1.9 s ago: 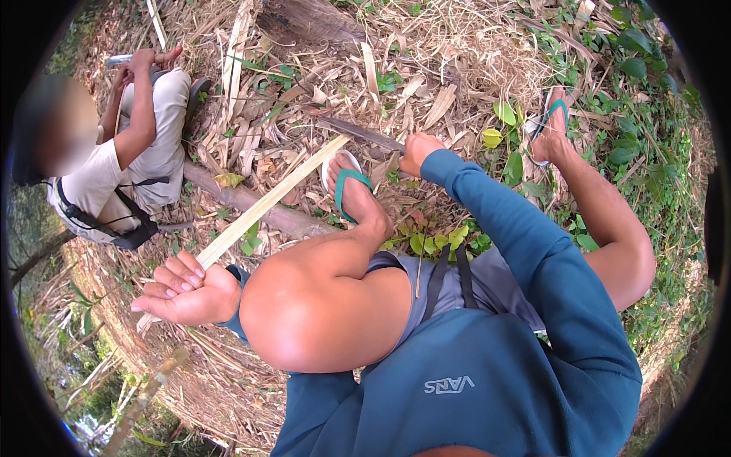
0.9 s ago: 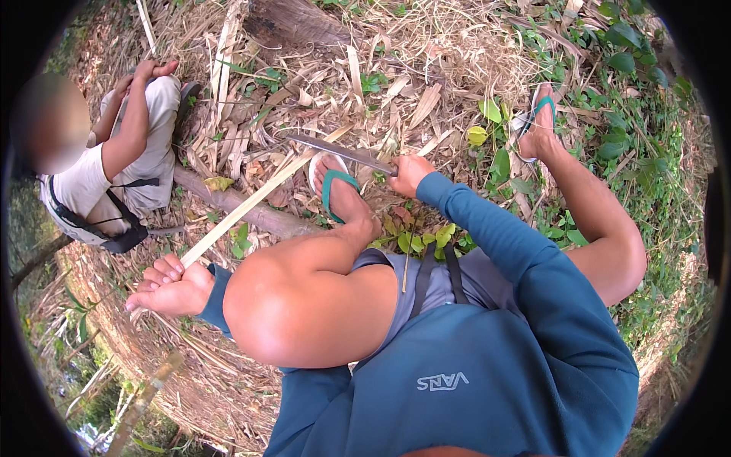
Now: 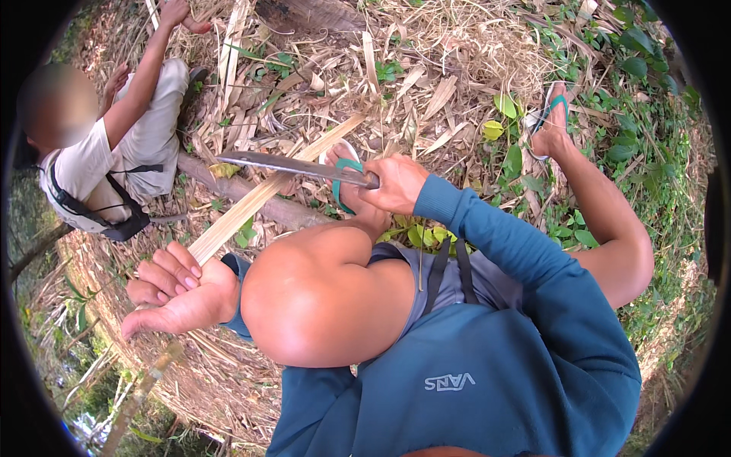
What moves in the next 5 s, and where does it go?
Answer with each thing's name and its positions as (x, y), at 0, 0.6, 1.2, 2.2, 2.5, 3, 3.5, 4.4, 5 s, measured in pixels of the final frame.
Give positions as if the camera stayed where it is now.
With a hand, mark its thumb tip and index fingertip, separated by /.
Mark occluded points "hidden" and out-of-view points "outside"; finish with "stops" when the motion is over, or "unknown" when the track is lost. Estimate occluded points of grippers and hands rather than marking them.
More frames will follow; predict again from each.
long bamboo strip: (249, 205) (249, 200) (249, 200) (249, 207) (253, 205) (251, 196) (258, 191) (242, 199) (241, 190)
machete: (308, 169) (317, 148) (302, 173) (312, 177) (323, 165) (350, 132) (358, 129) (340, 149) (364, 134)
left hand: (120, 339)/(162, 297) (119, 327)/(163, 288) (121, 333)/(164, 298) (122, 330)/(164, 296) (124, 332)/(166, 300) (116, 324)/(162, 295) (117, 322)/(159, 296) (112, 308)/(153, 287) (107, 295)/(147, 275)
right hand: (366, 189)/(377, 180) (368, 172)/(377, 168) (363, 185)/(371, 184) (377, 186)/(384, 180) (381, 179)/(389, 175) (389, 166)/(397, 161) (388, 164)/(398, 158) (394, 172)/(400, 162) (401, 164)/(413, 159)

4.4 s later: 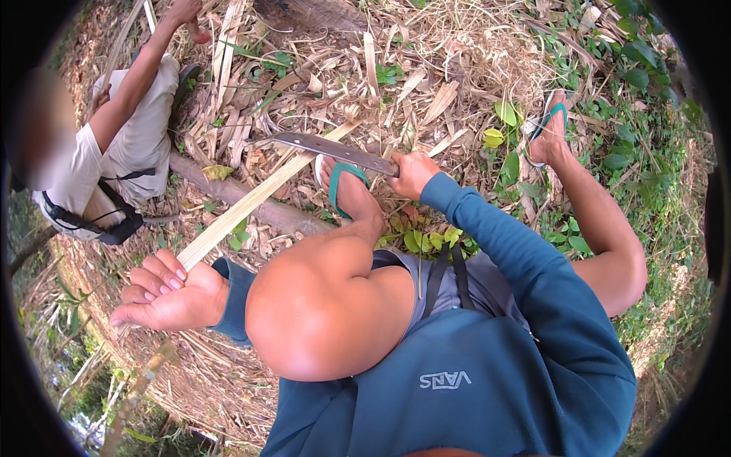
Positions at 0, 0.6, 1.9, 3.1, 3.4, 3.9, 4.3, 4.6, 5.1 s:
long bamboo strip: (244, 207) (242, 196) (227, 214) (242, 208) (237, 211) (236, 214) (236, 206) (237, 215) (225, 205)
machete: (340, 152) (365, 137) (324, 148) (327, 154) (331, 145) (321, 164) (341, 146) (356, 143) (397, 125)
left hand: (111, 321)/(153, 298) (104, 306)/(146, 285) (127, 361)/(150, 299) (136, 342)/(154, 295) (139, 336)/(156, 291) (141, 335)/(157, 294) (140, 321)/(154, 283) (141, 325)/(156, 290) (139, 322)/(126, 275)
right hand: (395, 177)/(400, 167) (402, 169)/(414, 163) (376, 184)/(387, 176) (376, 182)/(380, 177) (377, 172)/(385, 166) (377, 179)/(384, 171) (397, 164)/(403, 156) (410, 157)/(416, 149) (419, 157)/(433, 160)

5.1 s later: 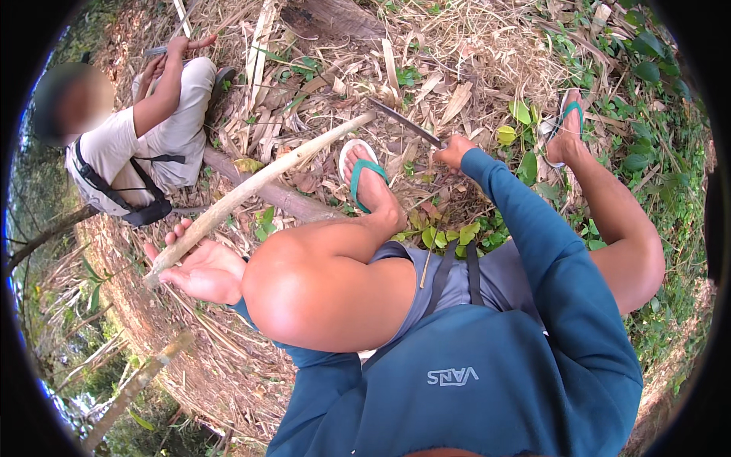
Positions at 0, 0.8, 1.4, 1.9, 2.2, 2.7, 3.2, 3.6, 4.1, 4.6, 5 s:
long bamboo strip: (246, 190) (249, 190) (249, 186) (242, 200) (244, 201) (245, 209) (250, 196) (246, 197) (242, 201) (248, 195) (248, 197)
machete: (411, 126) (325, 154) (356, 126) (389, 110) (333, 146) (299, 192) (355, 129) (367, 121) (381, 126) (305, 177) (329, 162)
left hand: (155, 285)/(150, 245) (157, 268)/(170, 244) (153, 260)/(167, 242) (149, 273)/(161, 254) (159, 259)/(169, 248) (160, 260)/(170, 254) (160, 250)/(169, 246) (159, 250)/(170, 246) (160, 254)/(164, 247) (181, 238)/(157, 245) (191, 242)/(158, 250)
right hand: (433, 155)/(447, 159) (377, 182)/(386, 178) (394, 155)/(402, 151) (425, 139)/(435, 135) (383, 171)/(395, 167) (366, 187)/(372, 180) (392, 154)/(398, 150) (402, 148)/(412, 142) (424, 153)/(432, 146) (368, 190)/(378, 181) (387, 182)/(393, 172)

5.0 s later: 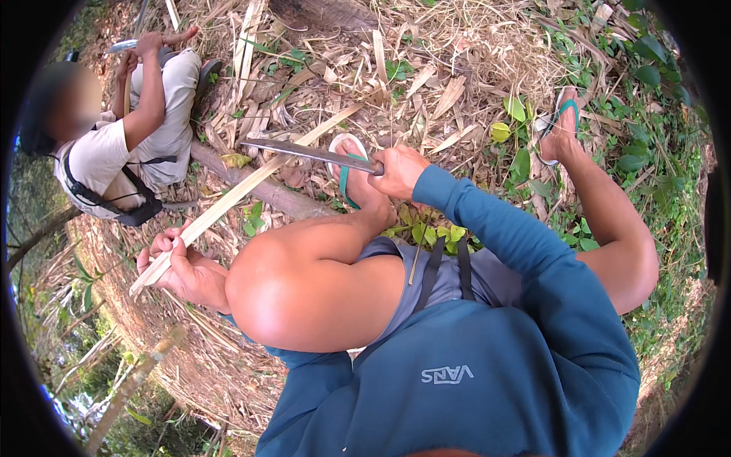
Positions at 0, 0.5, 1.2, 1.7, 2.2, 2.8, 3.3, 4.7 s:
long bamboo strip: (236, 193) (238, 191) (236, 188) (251, 197) (255, 198) (258, 192) (255, 191) (263, 190)
machete: (320, 154) (353, 121) (384, 113) (388, 115) (332, 142) (346, 131) (340, 132) (360, 134)
left hand: (179, 240)/(145, 250) (187, 236)/(151, 246) (187, 232)/(151, 245) (152, 300)/(163, 266) (152, 310)/(174, 271) (151, 305)/(175, 272) (148, 302)/(173, 275) (149, 294)/(175, 273)
right hand: (379, 176)/(385, 165) (386, 149)/(395, 144) (415, 141)/(425, 136) (417, 143)/(426, 139) (382, 162)/(388, 157) (389, 163)/(393, 155) (385, 159)/(394, 153) (408, 153)/(418, 145)

